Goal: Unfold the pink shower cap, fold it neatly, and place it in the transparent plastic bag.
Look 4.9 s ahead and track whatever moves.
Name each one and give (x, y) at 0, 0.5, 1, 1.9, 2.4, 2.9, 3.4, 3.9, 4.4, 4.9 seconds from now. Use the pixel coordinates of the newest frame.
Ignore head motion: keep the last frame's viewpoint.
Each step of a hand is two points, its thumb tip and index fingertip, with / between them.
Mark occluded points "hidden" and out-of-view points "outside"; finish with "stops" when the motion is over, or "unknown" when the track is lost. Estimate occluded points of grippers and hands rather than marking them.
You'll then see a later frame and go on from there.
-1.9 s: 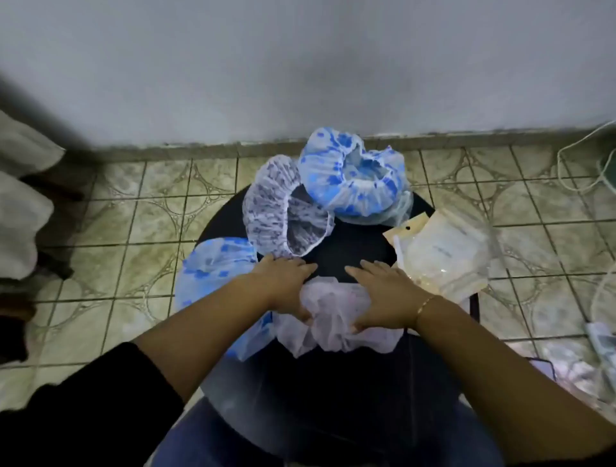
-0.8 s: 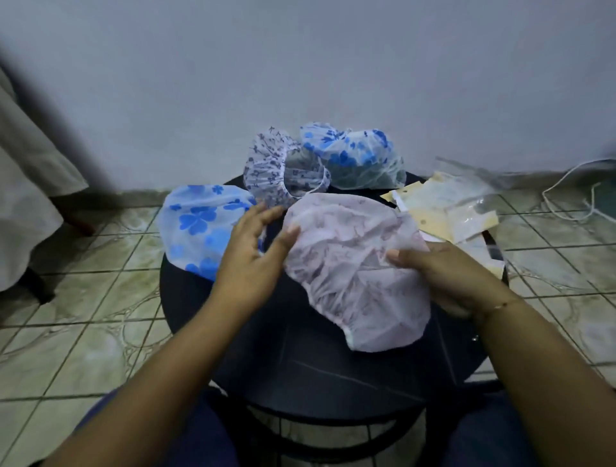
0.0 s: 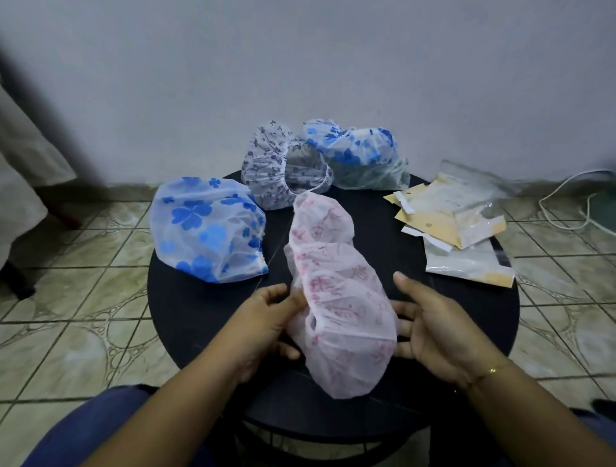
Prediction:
pink shower cap: (339, 297) (339, 304) (344, 300) (341, 320) (344, 313) (350, 321) (348, 335) (347, 317) (360, 323) (353, 313)
left hand: (317, 292)/(300, 292) (330, 306)/(291, 279) (273, 316)/(246, 280) (270, 308)/(279, 282) (263, 307)/(266, 287) (295, 350)/(318, 322) (248, 275)/(253, 289) (260, 310)/(241, 281) (303, 339)/(306, 306) (289, 294)/(291, 280)
right hand: (390, 277)/(377, 281) (375, 301)/(370, 314) (436, 325)/(440, 344) (391, 333)/(395, 338) (447, 265)/(444, 265) (382, 324)/(392, 297) (427, 312)/(434, 280) (435, 310)/(452, 283) (417, 304)/(433, 276) (412, 311)/(445, 295)

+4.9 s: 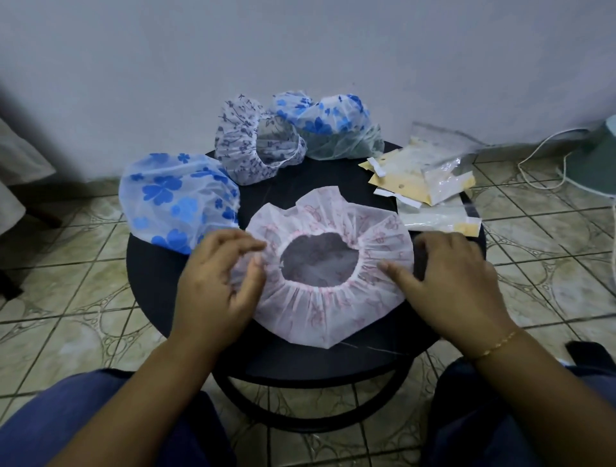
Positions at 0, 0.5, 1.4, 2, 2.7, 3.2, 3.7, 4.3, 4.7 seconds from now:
pink shower cap: (323, 266) (326, 268) (328, 280) (331, 274) (336, 265) (339, 258) (340, 248) (327, 253) (326, 246)
left hand: (258, 250)/(262, 240) (270, 241)/(245, 230) (264, 258)/(261, 263) (242, 255)/(245, 276) (228, 273)/(230, 259) (240, 303)/(242, 283) (264, 280)/(265, 287) (301, 291)/(279, 261) (264, 265)/(257, 257)
right hand: (379, 259)/(412, 245) (380, 269)/(387, 274) (391, 276)/(399, 260) (409, 283)/(430, 244) (403, 268)/(432, 283) (423, 281)/(442, 260) (403, 268)/(425, 260) (375, 271)/(394, 273) (392, 290)/(412, 266)

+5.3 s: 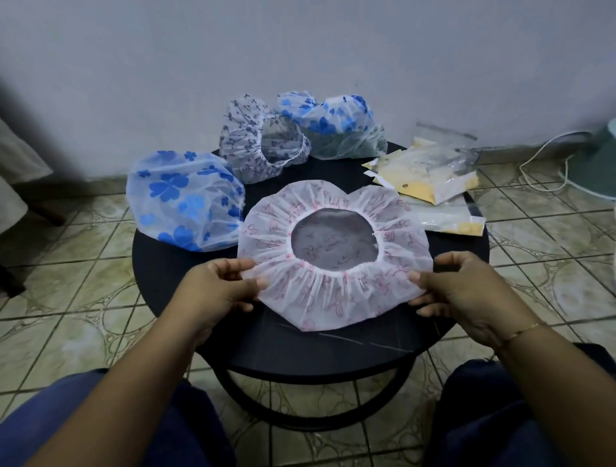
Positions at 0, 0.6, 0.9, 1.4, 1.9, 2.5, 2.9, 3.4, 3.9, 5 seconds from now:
pink shower cap: (333, 252) (329, 259) (327, 267) (346, 278) (339, 279) (343, 289) (346, 290) (348, 290) (344, 256) (331, 259)
left hand: (268, 280)/(259, 266) (299, 286)/(281, 235) (277, 332)/(273, 253) (305, 292)/(295, 269) (294, 287)/(286, 286) (278, 280)/(284, 251) (229, 291)/(263, 254) (250, 300)/(263, 293) (252, 266)/(252, 273) (260, 246)/(253, 233)
right hand: (406, 272)/(426, 259) (385, 276)/(392, 237) (402, 319)/(390, 252) (391, 281)/(402, 265) (390, 284)/(400, 258) (401, 284)/(405, 246) (454, 273)/(433, 249) (454, 305)/(435, 294) (432, 272)/(429, 282) (412, 234)/(420, 219)

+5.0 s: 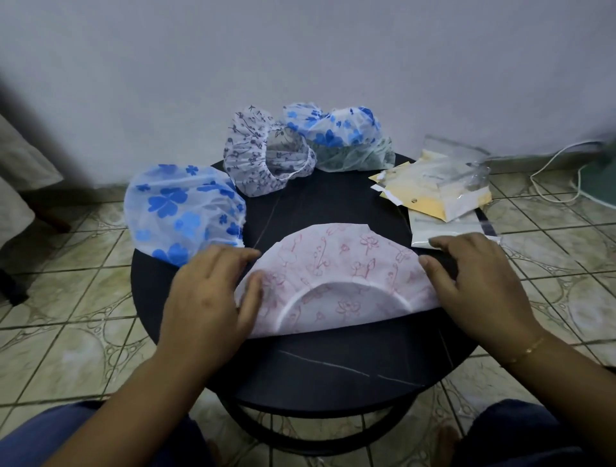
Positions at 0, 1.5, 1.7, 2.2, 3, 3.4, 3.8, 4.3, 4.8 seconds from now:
pink shower cap: (337, 281) (338, 285) (345, 286) (315, 280) (312, 259) (310, 256) (313, 258) (317, 249) (317, 247)
left hand: (261, 269)/(255, 254) (328, 293)/(333, 255) (317, 288)/(324, 255) (289, 292)/(292, 261) (316, 311)/(314, 298) (310, 305)/(322, 302) (315, 321)/(325, 309) (333, 304)/(328, 306) (323, 279)/(318, 268)
right hand: (423, 256)/(431, 239) (355, 272)/(356, 242) (383, 277)/(386, 245) (317, 267)/(337, 258) (311, 227)/(310, 213) (334, 288)/(325, 286) (349, 330)/(345, 329) (346, 307)/(339, 287) (344, 286)/(349, 262)

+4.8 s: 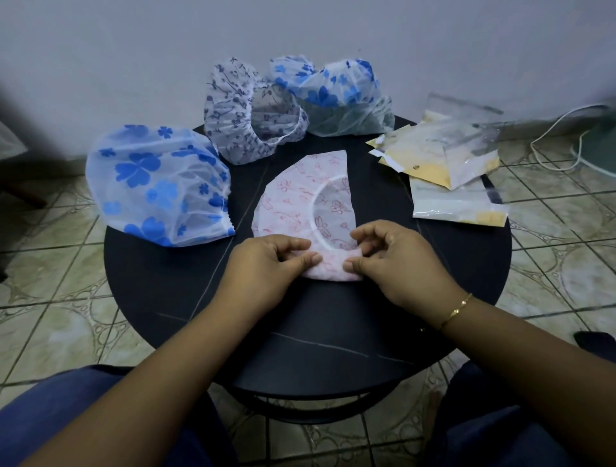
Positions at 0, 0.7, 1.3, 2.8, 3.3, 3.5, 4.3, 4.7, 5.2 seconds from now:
pink shower cap: (310, 220) (310, 217) (305, 224) (301, 227) (302, 228) (299, 226) (306, 235) (302, 234) (298, 232)
left hand: (317, 255)/(312, 242) (337, 279)/(325, 263) (341, 274)/(335, 256) (321, 291)/(325, 260) (330, 291)/(333, 240) (326, 276)/(330, 264) (309, 256)/(291, 259) (309, 253)/(291, 258) (310, 295)/(307, 261)
right hand: (341, 262)/(345, 235) (350, 278)/(352, 274) (342, 269)/(335, 263) (346, 295)/(342, 267) (358, 292)/(330, 239) (342, 289)/(327, 248) (332, 250)/(348, 245) (334, 264)/(330, 240) (337, 297)/(331, 258)

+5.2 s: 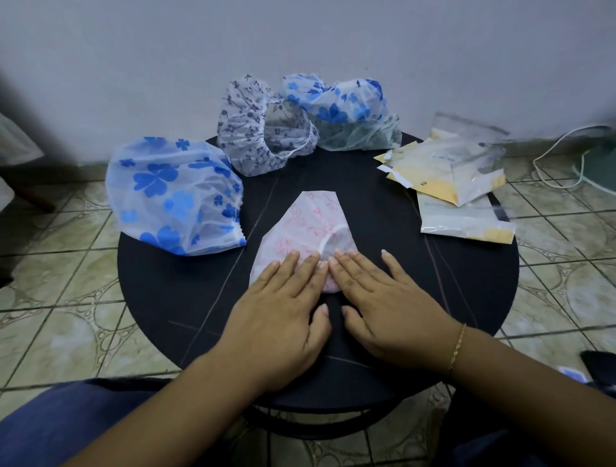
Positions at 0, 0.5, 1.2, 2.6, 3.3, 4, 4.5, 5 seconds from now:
pink shower cap: (308, 245) (306, 245) (320, 257) (318, 253) (321, 250) (310, 257) (297, 257) (294, 258)
left hand: (320, 307)/(316, 273) (335, 319)/(328, 248) (324, 305)/(310, 273) (315, 297)/(314, 267) (324, 272)/(324, 240) (293, 255)/(295, 239) (321, 286)/(317, 233) (316, 290)/(315, 228)
right hand: (345, 310)/(339, 271) (350, 300)/(325, 247) (348, 290)/(334, 276) (350, 291)/(332, 244) (341, 271)/(325, 243) (330, 244)/(333, 230) (333, 236)/(336, 215) (331, 271)/(313, 227)

